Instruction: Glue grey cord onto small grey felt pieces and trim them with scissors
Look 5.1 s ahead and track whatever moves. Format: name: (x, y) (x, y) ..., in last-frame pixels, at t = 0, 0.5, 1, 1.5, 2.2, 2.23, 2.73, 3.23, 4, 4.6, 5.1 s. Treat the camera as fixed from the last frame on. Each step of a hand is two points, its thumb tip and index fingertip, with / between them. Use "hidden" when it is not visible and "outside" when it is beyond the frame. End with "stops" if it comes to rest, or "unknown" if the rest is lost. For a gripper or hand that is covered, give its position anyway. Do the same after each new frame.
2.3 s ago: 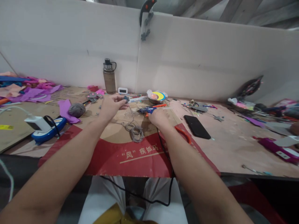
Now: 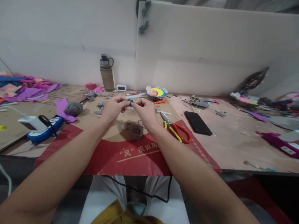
small grey felt star: (131, 102) (133, 103) (129, 103) (132, 103) (129, 103) (129, 103) (112, 92) (110, 88) (114, 95) (117, 95) (117, 94)
blue hot glue gun: hidden hidden (154, 111) (154, 111) (154, 111) (154, 111) (154, 111) (146, 110) (141, 103) (134, 94) (134, 94)
left hand: (131, 102)/(129, 103) (133, 104)/(132, 105) (130, 102)/(127, 103) (133, 103)/(130, 104) (129, 102)/(128, 104) (127, 101)/(127, 103) (112, 91)/(113, 91) (110, 88)/(110, 88) (114, 95)/(113, 96) (117, 95)/(117, 96) (117, 94)/(116, 95)
right hand: (132, 103)/(135, 107) (135, 103)/(134, 104) (133, 104)/(135, 101) (134, 103)/(134, 105) (133, 104)/(134, 104) (133, 104)/(133, 105) (130, 109)/(130, 116) (148, 116)/(149, 114) unknown

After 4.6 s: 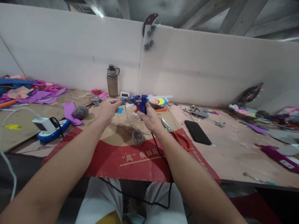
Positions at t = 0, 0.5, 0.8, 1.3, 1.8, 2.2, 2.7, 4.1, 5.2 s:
small grey felt star: (123, 101) (123, 101) (123, 101) (123, 101) (124, 102) (124, 102) (124, 103) (126, 102) (136, 108)
blue hot glue gun: (140, 102) (140, 103) (140, 103) (140, 103) (140, 103) (139, 104) (139, 103) (150, 115) hidden
left hand: (123, 101)/(122, 103) (123, 101)/(122, 102) (123, 102)/(123, 103) (123, 102)/(122, 104) (123, 102)/(123, 104) (123, 102)/(122, 103) (123, 103)/(122, 105) (125, 103)/(124, 103) (135, 108)/(135, 108)
right hand: (138, 111)/(136, 107) (138, 111)/(137, 106) (138, 111)/(137, 105) (137, 111)/(136, 104) (137, 112)/(136, 104) (138, 112)/(136, 104) (138, 112)/(136, 104) (148, 117)/(151, 117) (140, 106)/(140, 109)

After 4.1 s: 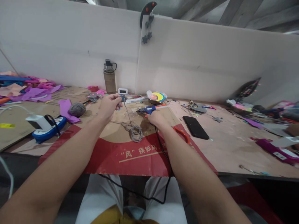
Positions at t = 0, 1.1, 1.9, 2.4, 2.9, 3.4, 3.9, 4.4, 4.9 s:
small grey felt star: (123, 98) (134, 104) (133, 104) (133, 107) (135, 109) (135, 110) (132, 106) (133, 104) (135, 105)
blue hot glue gun: (149, 111) hidden hidden hidden hidden hidden (156, 114) stops
left hand: (123, 99)/(122, 99) (133, 104)/(133, 104) (132, 103)/(131, 104) (132, 107)/(131, 109) (134, 109)/(134, 111) (136, 110)/(136, 110) (132, 104)/(131, 106) (133, 104)/(131, 104) (135, 106)/(134, 106)
right hand: (146, 113)/(150, 114) (138, 102)/(138, 105) (136, 104)/(138, 108) (137, 105)/(136, 108) (137, 104)/(136, 107) (136, 105)/(136, 108) (134, 107)/(135, 109) (133, 105)/(138, 108) (136, 106)/(140, 106)

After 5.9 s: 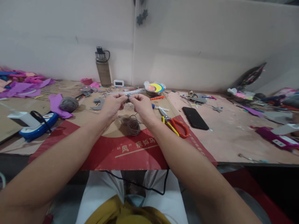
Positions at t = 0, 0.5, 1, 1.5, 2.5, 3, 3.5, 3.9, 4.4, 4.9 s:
small grey felt star: (128, 98) (130, 99) (120, 95) (77, 78) (92, 78) (115, 86) stops
blue hot glue gun: (153, 106) (153, 106) (153, 106) (153, 106) (153, 106) (145, 104) (139, 83) (133, 88) stops
left hand: (127, 98)/(126, 99) (129, 97)/(128, 97) (120, 94)/(116, 95) (78, 79)/(75, 80) (92, 78)/(91, 82) (111, 86)/(111, 85) (110, 86)/(109, 87) (111, 86)/(109, 88) (112, 87)/(111, 89) (113, 87)/(111, 90)
right hand: (129, 97)/(130, 100) (132, 98)/(137, 102) (128, 99)/(130, 103) (131, 94)/(131, 99) (129, 111)/(135, 119) (145, 110)/(144, 109) (134, 95)/(133, 88) (130, 99)/(129, 91) stops

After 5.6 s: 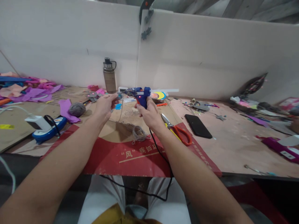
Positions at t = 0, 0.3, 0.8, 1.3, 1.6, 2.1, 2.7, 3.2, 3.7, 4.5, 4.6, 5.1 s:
small grey felt star: (120, 96) (120, 97) (128, 99) (132, 101) (133, 102) (133, 103) (132, 103) (133, 103) (135, 103) (134, 106) (133, 106) (136, 110)
blue hot glue gun: (142, 96) (150, 98) (156, 113) stops
left hand: (118, 94)/(116, 96) (119, 95)/(117, 96) (126, 100)/(125, 100) (131, 103)/(128, 103) (133, 104)/(132, 102) (134, 103)/(132, 102) (132, 103)/(131, 103) (134, 103)/(131, 104) (134, 104)/(134, 105) (131, 106)/(129, 111) (132, 106)/(130, 111) (135, 109)/(135, 109)
right hand: (137, 104)/(137, 99) (146, 101)/(144, 102) (140, 102)/(145, 102) (136, 101)/(136, 103) (136, 101)/(136, 104) (135, 102)/(135, 107) (134, 104)/(135, 108) (135, 104)/(136, 108) (137, 103)/(138, 108) unknown

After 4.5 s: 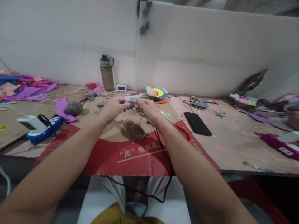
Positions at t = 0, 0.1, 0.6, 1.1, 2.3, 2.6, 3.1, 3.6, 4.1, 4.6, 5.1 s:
small grey felt star: (132, 105) (131, 104) (134, 108) (132, 109) (114, 90) (109, 85) (116, 90) (115, 91) (117, 93) stops
blue hot glue gun: (155, 111) (155, 111) (155, 111) (155, 111) (155, 111) (144, 110) (145, 90) (138, 93) (136, 95) stops
left hand: (129, 104)/(127, 109) (130, 105)/(128, 109) (134, 107)/(133, 107) (130, 110)/(129, 112) unknown

